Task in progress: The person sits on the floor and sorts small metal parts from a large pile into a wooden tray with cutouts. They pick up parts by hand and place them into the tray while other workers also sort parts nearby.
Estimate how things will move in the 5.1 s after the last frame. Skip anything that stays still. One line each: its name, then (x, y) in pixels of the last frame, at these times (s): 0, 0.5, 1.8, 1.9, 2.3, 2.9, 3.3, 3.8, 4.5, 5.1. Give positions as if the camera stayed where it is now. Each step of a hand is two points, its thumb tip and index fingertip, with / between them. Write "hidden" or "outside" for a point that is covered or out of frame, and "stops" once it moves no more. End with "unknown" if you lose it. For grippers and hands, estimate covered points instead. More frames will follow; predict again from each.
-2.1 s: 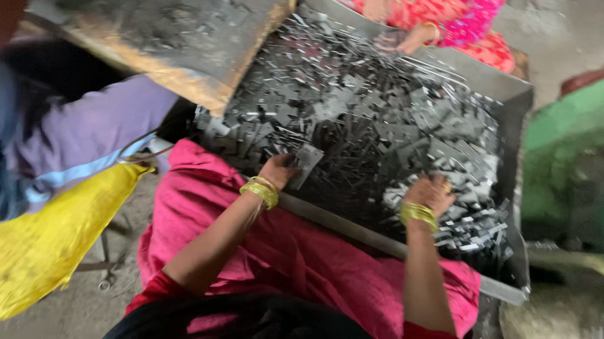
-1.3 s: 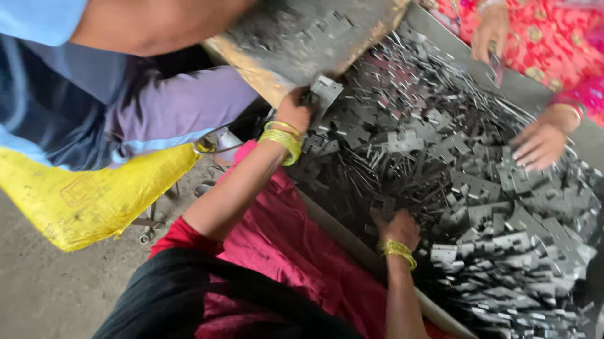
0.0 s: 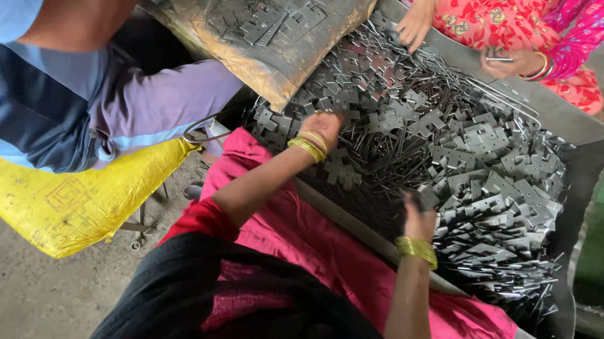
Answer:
grey metal hinge: (424, 199) (375, 208) (317, 104) (315, 90) (292, 39) hidden hidden hidden hidden hidden
grey metal hinge: hidden hidden (389, 194) (385, 199) (385, 186) (393, 167) (452, 187) (368, 189) (337, 153) (273, 34)
left hand: (336, 131)/(338, 129) (346, 145)/(346, 130) (313, 105)/(310, 95) (309, 88)/(304, 76) (330, 84)/(319, 58) (336, 150)/(340, 136) (334, 177)/(334, 169) (362, 178)/(373, 165) (332, 153)/(323, 139) (321, 103)/(326, 87)
right hand: (400, 195)/(401, 191) (389, 186)/(385, 191) (391, 202)/(400, 197) (399, 212)/(403, 204) (395, 200)/(400, 192) (383, 165)/(395, 172) (436, 185)/(451, 186) (392, 181)/(380, 177) (372, 210)/(379, 195) (428, 186)/(420, 186)

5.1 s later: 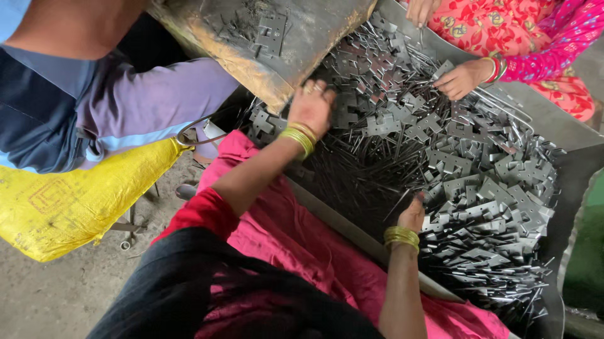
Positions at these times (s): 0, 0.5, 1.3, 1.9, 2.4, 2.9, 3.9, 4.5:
grey metal hinge: hidden hidden (397, 226) (371, 218) (378, 221) (364, 194) (368, 191) (378, 179)
left hand: (318, 104)/(324, 88) (355, 180)/(353, 180) (364, 152)/(365, 149) (363, 170)/(381, 156) (378, 174)/(380, 166) (360, 196)/(365, 177) (367, 198)/(365, 174) (373, 179)/(369, 159)
right hand: (422, 189)/(414, 188) (384, 182)/(375, 198) (406, 216)/(405, 210) (386, 210)/(387, 202) (395, 212)/(396, 203) (433, 230)/(453, 218) (432, 198)/(440, 187) (424, 196)/(422, 190)

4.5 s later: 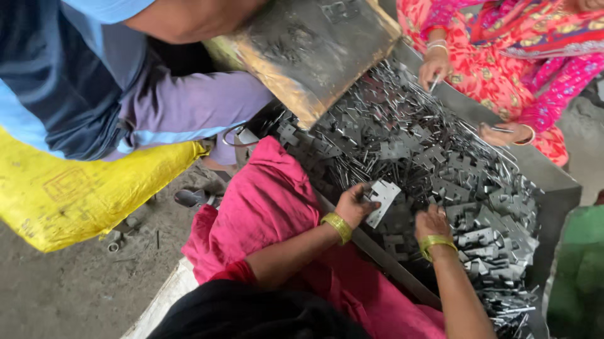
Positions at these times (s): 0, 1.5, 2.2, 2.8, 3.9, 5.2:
grey metal hinge: hidden (389, 224) (407, 242) (451, 203) (408, 214) hidden
left hand: (377, 201)/(374, 182) (376, 191)/(370, 185) (384, 197)/(380, 189) (359, 199)/(358, 197) (372, 159)/(368, 150) (323, 74)/(313, 56)
right hand: (419, 221)/(417, 216) (387, 230)/(399, 220) (394, 237)/(398, 227) (472, 199)/(456, 195) (438, 206)/(425, 203) (382, 206)/(387, 201)

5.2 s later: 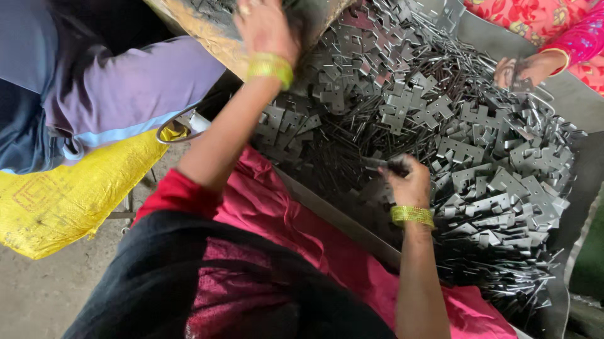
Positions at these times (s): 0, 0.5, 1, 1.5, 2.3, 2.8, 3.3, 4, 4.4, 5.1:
grey metal hinge: (385, 165) (381, 175) (344, 149) (463, 187) (364, 152) (328, 76) outside (265, 5) stops
grey metal hinge: hidden hidden hidden hidden hidden hidden (383, 144) (429, 179) (404, 201) (371, 167)
left hand: (291, 18)/outside (352, 185)/(382, 167) (320, 151)/(322, 147) (332, 135)/(326, 128) (355, 161)/(353, 146) (328, 72)/(328, 51) (269, 5)/outside (344, 131)/(342, 132) (327, 130)/(325, 129) (354, 151)/(345, 140)
right hand: (382, 170)/(388, 164) (405, 155)/(393, 142) (343, 155)/(350, 151) (472, 169)/(475, 173) (370, 149)/(361, 153) (418, 180)/(426, 159) (376, 146)/(380, 138) (408, 172)/(407, 177) (412, 188)/(414, 184) (389, 170)/(380, 166)

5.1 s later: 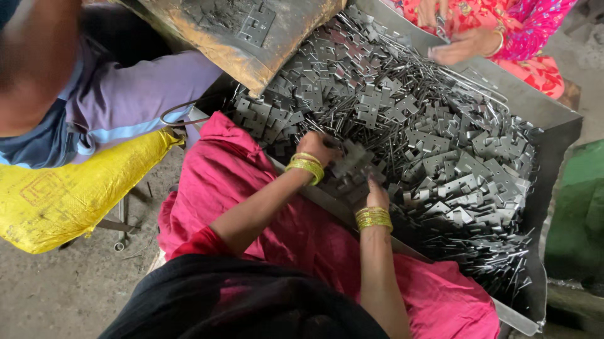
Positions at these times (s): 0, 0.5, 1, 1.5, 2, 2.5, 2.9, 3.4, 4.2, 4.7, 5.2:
grey metal hinge: (354, 168) (326, 124) (276, 76) (213, 15) hidden hidden hidden hidden hidden hidden hidden
grey metal hinge: hidden hidden (360, 162) (376, 143) (344, 151) (383, 185) (352, 176) (313, 141) (305, 127) (308, 128) (263, 21)
left hand: (338, 155)/(330, 146) (320, 123)/(314, 111) unknown
right hand: (372, 173)/(364, 172) (351, 156)/(362, 153) (362, 165)/(366, 157) (360, 162)/(381, 136) (348, 164)/(353, 155) (386, 175)/(388, 172) (371, 172)/(356, 168) (355, 171)/(363, 164) (376, 162)/(374, 154) (371, 142)/(371, 142) (360, 152)/(366, 159)

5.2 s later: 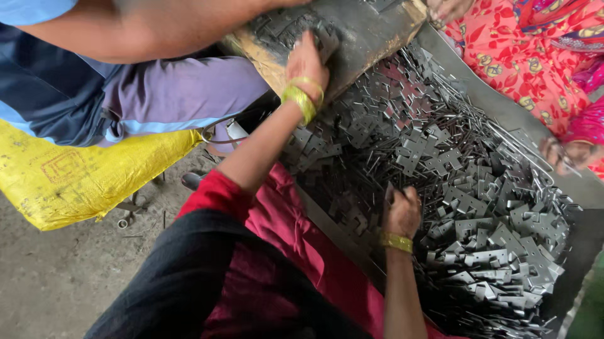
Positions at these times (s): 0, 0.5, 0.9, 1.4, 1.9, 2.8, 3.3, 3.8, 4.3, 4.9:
grey metal hinge: (326, 42) (302, 39) (302, 39) (302, 39) (302, 39) hidden hidden hidden hidden hidden
grey metal hinge: (389, 200) (433, 229) (393, 226) (365, 218) (379, 221) (342, 51) (334, 59) hidden hidden hidden
grey metal hinge: hidden hidden hidden hidden hidden (409, 222) (380, 227) (435, 231) (336, 171) (343, 171)
left hand: (316, 71)/(308, 36) (347, 147)/(343, 141) (344, 150)/(345, 148) (361, 163)/(364, 161) (352, 181)/(349, 174) (346, 57)/(335, 30) (373, 208)/(383, 205) (370, 183)/(375, 174) (334, 172)/(332, 167) (336, 171)/(338, 168)
right hand: (388, 189)/(392, 196) (411, 217)/(420, 216) (407, 216)/(403, 213) (377, 210)/(377, 209) (389, 207)/(383, 202) (401, 224)/(412, 215) (409, 209)/(389, 204) (462, 227)/(446, 225) (433, 215)/(431, 203) (379, 209)/(385, 200)

